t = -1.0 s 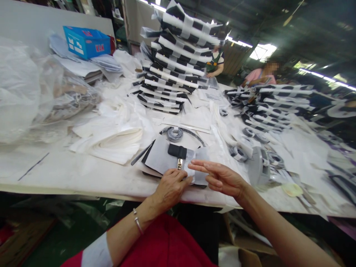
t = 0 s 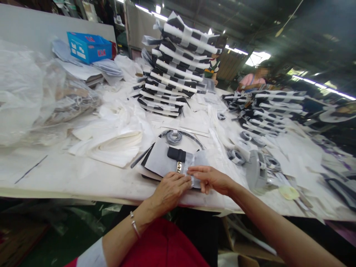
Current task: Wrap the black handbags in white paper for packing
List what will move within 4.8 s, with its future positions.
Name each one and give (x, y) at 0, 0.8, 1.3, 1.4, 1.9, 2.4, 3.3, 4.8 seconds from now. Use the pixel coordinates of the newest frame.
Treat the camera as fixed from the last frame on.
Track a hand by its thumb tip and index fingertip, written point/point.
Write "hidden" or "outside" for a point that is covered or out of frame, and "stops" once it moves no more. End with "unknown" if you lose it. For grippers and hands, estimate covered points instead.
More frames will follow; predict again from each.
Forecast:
black handbag with gold clasp: (172, 166) (172, 166) (172, 166) (172, 166) (172, 166) (179, 167) (183, 165) (185, 175)
left hand: (186, 189)/(193, 184) (184, 190)/(193, 182) (185, 190)/(193, 183) (184, 190)/(193, 183) (186, 189)/(193, 183) (161, 174)/(170, 165) (160, 176)/(168, 170) (150, 200)/(163, 191)
right hand: (192, 175)/(187, 171) (211, 150)/(202, 143) (192, 157)/(196, 141) (194, 152)/(201, 137) (187, 164)/(186, 152) (187, 185)/(179, 175) (177, 178)/(166, 171) (175, 202)/(171, 187)

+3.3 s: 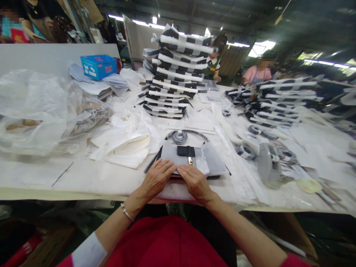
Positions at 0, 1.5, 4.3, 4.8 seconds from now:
black handbag with gold clasp: (189, 161) (192, 170) (184, 164) (184, 164)
left hand: (169, 174)/(176, 168) (162, 195)/(173, 187) unknown
right hand: (185, 175)/(175, 169) (185, 198)/(180, 184) (246, 144)/(247, 138) (271, 136)/(267, 140)

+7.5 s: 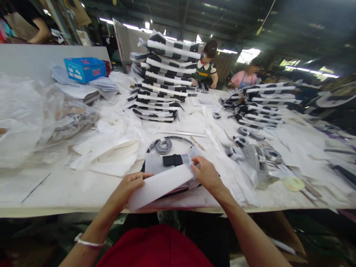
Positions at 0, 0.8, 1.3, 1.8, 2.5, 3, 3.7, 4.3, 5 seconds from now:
white rectangular padding sheet: (161, 186) (167, 179) (171, 185) (171, 186) (172, 186) (178, 183) (187, 174) (183, 180) (187, 181)
left hand: (147, 181)/(148, 182) (177, 184)/(177, 184) (179, 184)/(183, 175) (178, 181)/(184, 173) (178, 178)/(182, 170) (178, 184)/(179, 173) (173, 173)/(173, 169) (166, 175)/(168, 172) (166, 175)/(169, 167)
right hand: (193, 166)/(192, 161) (188, 169)/(193, 169) (191, 168)/(196, 167) (194, 171)/(194, 169) (196, 177)/(193, 169) (198, 175)/(197, 168) (206, 168)/(207, 164) (204, 177)/(205, 174) (173, 199)/(167, 178)

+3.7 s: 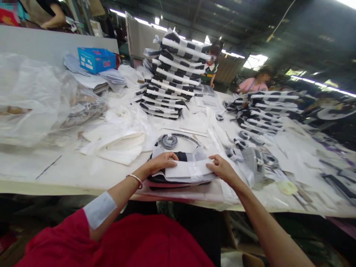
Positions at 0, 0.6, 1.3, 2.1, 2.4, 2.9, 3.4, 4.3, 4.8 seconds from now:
black handbag with gold clasp: (180, 166) (180, 166) (180, 166) (180, 166) (180, 166) (180, 166) (180, 166) (193, 170) (195, 169)
left hand: (177, 166)/(177, 162) (170, 167)/(171, 164) (170, 167)/(173, 160) (159, 181)/(167, 170) (161, 190)/(168, 178) (161, 195)/(170, 183) (156, 187)/(156, 172) (168, 174)/(163, 163) (168, 183)/(181, 171)
right hand: (208, 165)/(208, 161) (205, 172)/(206, 170) (175, 190)/(171, 170) (169, 178)/(171, 166) (164, 195)/(169, 173) (164, 197)/(168, 174) (168, 193)/(169, 175) (178, 183)/(175, 170) (176, 176)/(174, 168)

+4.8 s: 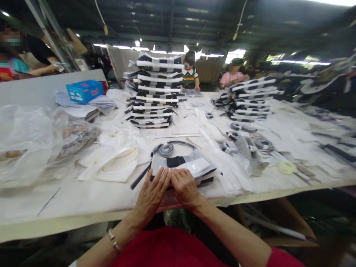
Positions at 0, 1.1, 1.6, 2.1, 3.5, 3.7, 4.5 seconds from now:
long white paper strip: hidden hidden hidden (214, 160) hidden hidden (163, 152)
right hand: (170, 181)/(167, 174) (167, 179)/(165, 171) (219, 156)/(215, 154) (208, 145)/(203, 146) unknown

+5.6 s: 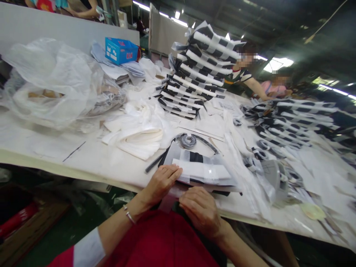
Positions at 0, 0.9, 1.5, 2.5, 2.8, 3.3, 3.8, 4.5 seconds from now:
long white paper strip: (184, 169) (189, 167) (189, 168) (185, 202) (189, 170) stops
left hand: (175, 178)/(182, 171) (179, 187)/(186, 180) (180, 189)/(187, 184) (182, 185)/(186, 185) (181, 189)/(187, 186) (184, 178)/(183, 183) (184, 187)/(184, 184) (185, 187)/(180, 184)
right hand: (185, 202)/(177, 200) (193, 199)/(185, 200) (193, 188)/(187, 189) (191, 211)/(186, 218) (190, 182)/(190, 188) (189, 174)/(192, 178) (192, 175)/(195, 180) (188, 173)/(190, 177)

